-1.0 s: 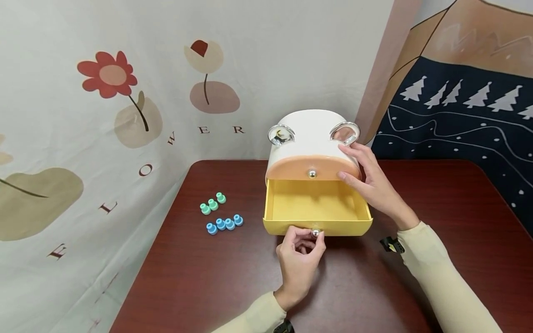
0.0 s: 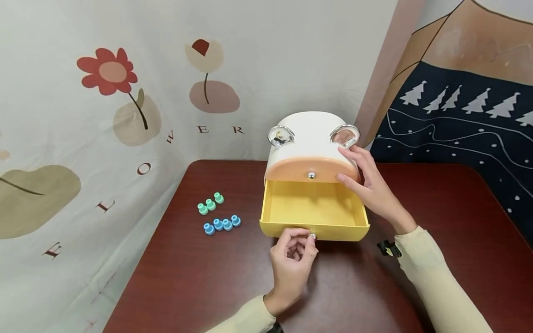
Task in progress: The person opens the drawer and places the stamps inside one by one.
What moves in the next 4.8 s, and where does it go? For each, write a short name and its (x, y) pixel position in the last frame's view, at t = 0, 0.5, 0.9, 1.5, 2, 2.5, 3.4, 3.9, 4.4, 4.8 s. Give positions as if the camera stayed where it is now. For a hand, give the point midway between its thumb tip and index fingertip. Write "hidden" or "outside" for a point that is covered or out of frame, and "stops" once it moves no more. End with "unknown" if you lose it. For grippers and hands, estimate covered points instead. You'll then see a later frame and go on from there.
left hand: (305, 237) (288, 240) (240, 225) (217, 210) (224, 212) (227, 217) (230, 221) stops

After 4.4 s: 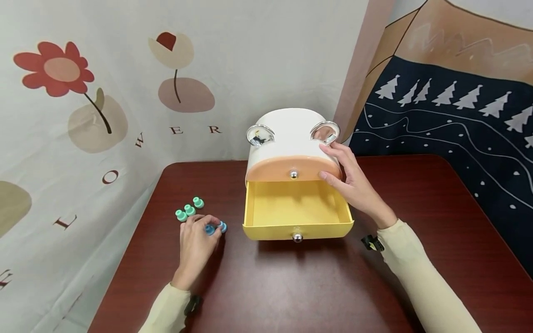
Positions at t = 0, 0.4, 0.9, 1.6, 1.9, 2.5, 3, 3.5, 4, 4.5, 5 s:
blue stamp: (222, 227) (224, 225) (224, 217) (229, 206) (238, 201) (258, 204) (267, 205) (269, 208) stops
left hand: (212, 228) (213, 225) (213, 219) (216, 207) (224, 202) (247, 203) (258, 204) (260, 206) (263, 210) (258, 203) (247, 201)

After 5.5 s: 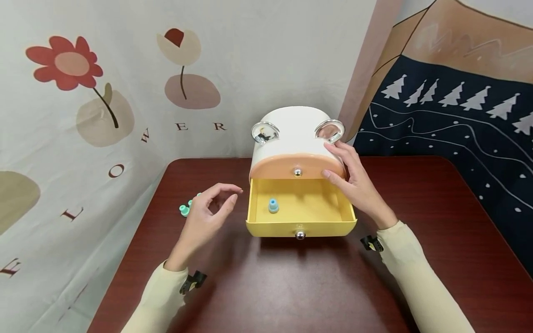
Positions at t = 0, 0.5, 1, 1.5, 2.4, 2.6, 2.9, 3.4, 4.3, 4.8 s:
blue stamp: (212, 225) (212, 225) (212, 225) (212, 225) (213, 226) (214, 227) (214, 227) (217, 223) (231, 198) (260, 193)
left hand: (231, 196) (211, 203) (195, 215) (200, 224) (202, 226) (203, 227) (204, 228) (205, 223) (214, 199) (246, 193)

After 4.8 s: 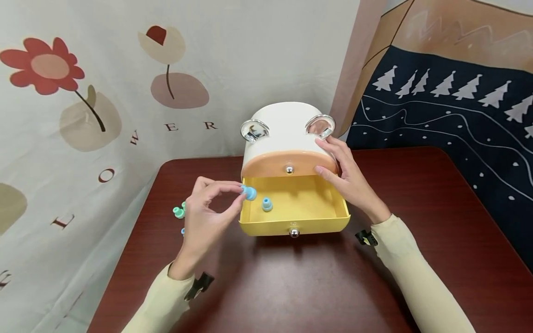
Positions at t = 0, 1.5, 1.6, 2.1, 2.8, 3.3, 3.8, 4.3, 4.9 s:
blue stamp: (250, 192) (285, 200) (284, 201) stops
left hand: (236, 193) (276, 200) (276, 201) (275, 204) (267, 198) (257, 199) (237, 200) (209, 203) (195, 212)

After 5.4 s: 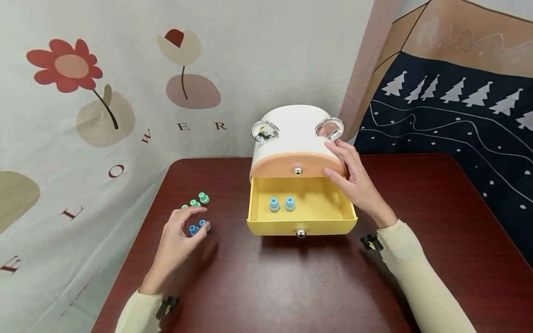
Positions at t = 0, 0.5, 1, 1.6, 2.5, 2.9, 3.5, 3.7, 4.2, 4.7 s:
blue stamp: (204, 225) (204, 225) (206, 227) (207, 226) (208, 218) (216, 210) (228, 202) (235, 199) (262, 196) (285, 195)
left hand: (199, 219) (194, 224) (193, 227) (195, 227) (196, 219) (202, 213) (214, 202) (221, 199) (250, 197) (275, 194)

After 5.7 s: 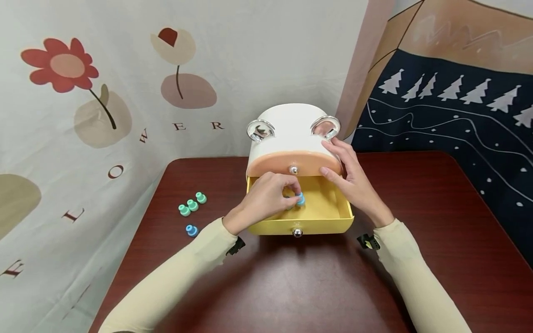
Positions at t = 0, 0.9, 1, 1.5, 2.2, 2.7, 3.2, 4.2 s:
left hand: (294, 199) (295, 202) (293, 201) (276, 194) (251, 201) (224, 212) (192, 217) (183, 230)

